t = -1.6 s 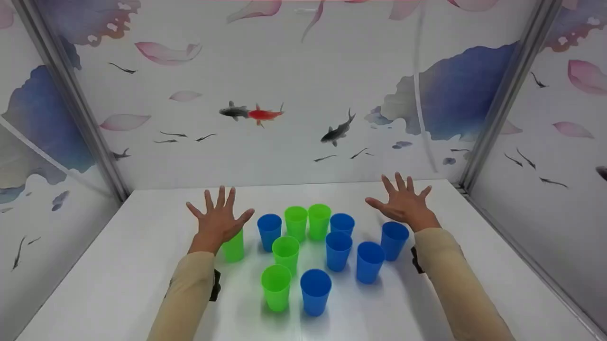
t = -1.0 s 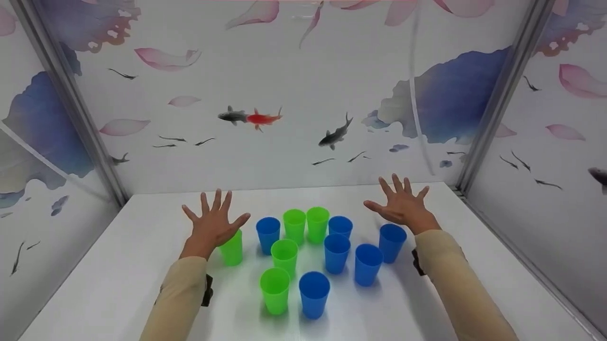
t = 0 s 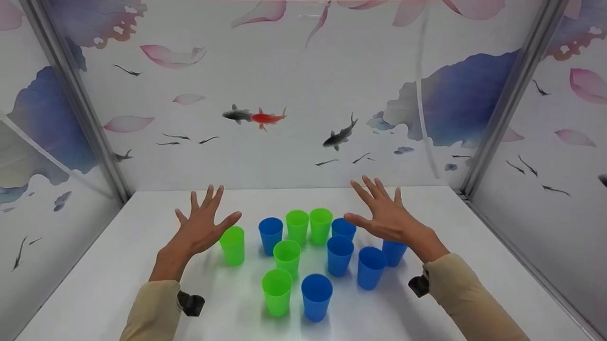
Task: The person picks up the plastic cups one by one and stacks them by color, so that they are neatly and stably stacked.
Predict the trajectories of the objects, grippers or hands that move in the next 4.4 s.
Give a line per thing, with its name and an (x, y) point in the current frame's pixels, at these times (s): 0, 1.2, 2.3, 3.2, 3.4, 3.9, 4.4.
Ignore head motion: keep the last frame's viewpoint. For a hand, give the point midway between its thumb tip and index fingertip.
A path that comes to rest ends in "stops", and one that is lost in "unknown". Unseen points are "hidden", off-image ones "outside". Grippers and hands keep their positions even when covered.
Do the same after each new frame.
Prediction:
left hand: (236, 203) (229, 229) (239, 234) (238, 231) (238, 227) (251, 219) (263, 225)
right hand: (354, 200) (328, 244) (315, 285) stops

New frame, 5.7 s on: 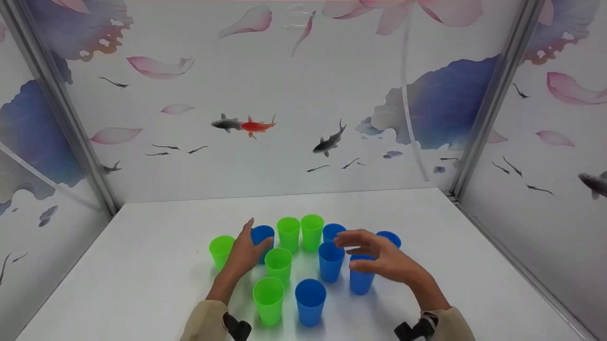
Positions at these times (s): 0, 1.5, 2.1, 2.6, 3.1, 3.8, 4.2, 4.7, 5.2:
blue plastic cup: (263, 240) (269, 220) (302, 205) (352, 207) (379, 211) (392, 224) (390, 231) (388, 237) (388, 237)
left hand: (266, 229) (275, 214) (310, 199) (359, 200) (385, 203) (398, 218) (395, 224) (388, 222) (366, 217)
right hand: (347, 249) (389, 237) stops

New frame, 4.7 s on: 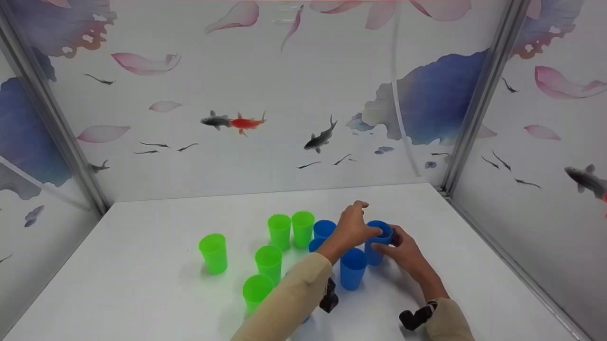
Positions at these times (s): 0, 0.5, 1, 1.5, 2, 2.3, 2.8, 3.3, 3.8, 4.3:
blue plastic cup: (294, 295) (294, 295) (294, 295) (294, 295) (294, 295) (294, 295) (294, 295) (296, 298) (301, 281) (316, 250)
left hand: (377, 218) (355, 213) (319, 213) (308, 233) (315, 262) (319, 272) (318, 281) (316, 292) (317, 271) (330, 241)

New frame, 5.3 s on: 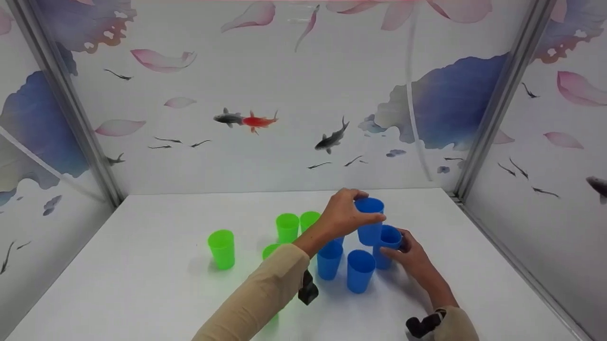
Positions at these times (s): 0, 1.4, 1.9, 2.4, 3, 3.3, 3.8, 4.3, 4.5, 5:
blue plastic cup: (370, 220) (391, 220) (389, 233) stops
left hand: (380, 206) (398, 208) (387, 206) (371, 216) (340, 221) (337, 224) (338, 235) (337, 239) (337, 240) (334, 250)

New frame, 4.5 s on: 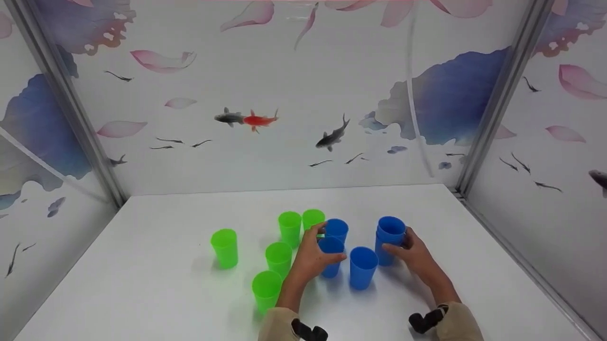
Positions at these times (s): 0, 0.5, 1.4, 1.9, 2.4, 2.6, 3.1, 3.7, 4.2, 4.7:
blue plastic cup: (332, 257) (331, 256) (338, 249) (343, 234) (351, 217) (353, 211) (373, 206) (388, 202) (397, 206) (393, 225)
left hand: (339, 237) (336, 247) (342, 239) (346, 224) (355, 206) (357, 200) (377, 195) (393, 192) (401, 197) (401, 200)

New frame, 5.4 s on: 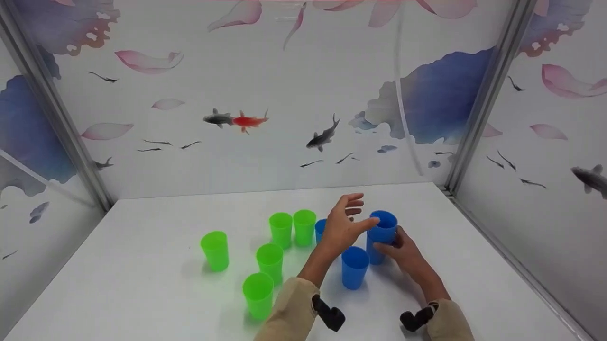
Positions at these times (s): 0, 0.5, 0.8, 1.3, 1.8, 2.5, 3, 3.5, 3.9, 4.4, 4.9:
blue plastic cup: (355, 268) (355, 268) (355, 268) (355, 268) (355, 268) (353, 264) (360, 258) (366, 232) (372, 210) (379, 201) (386, 199)
left hand: (375, 206) (369, 228) (365, 235) (361, 243) (365, 253) (361, 256) (367, 245) (374, 221) (379, 199) (386, 191) (391, 188)

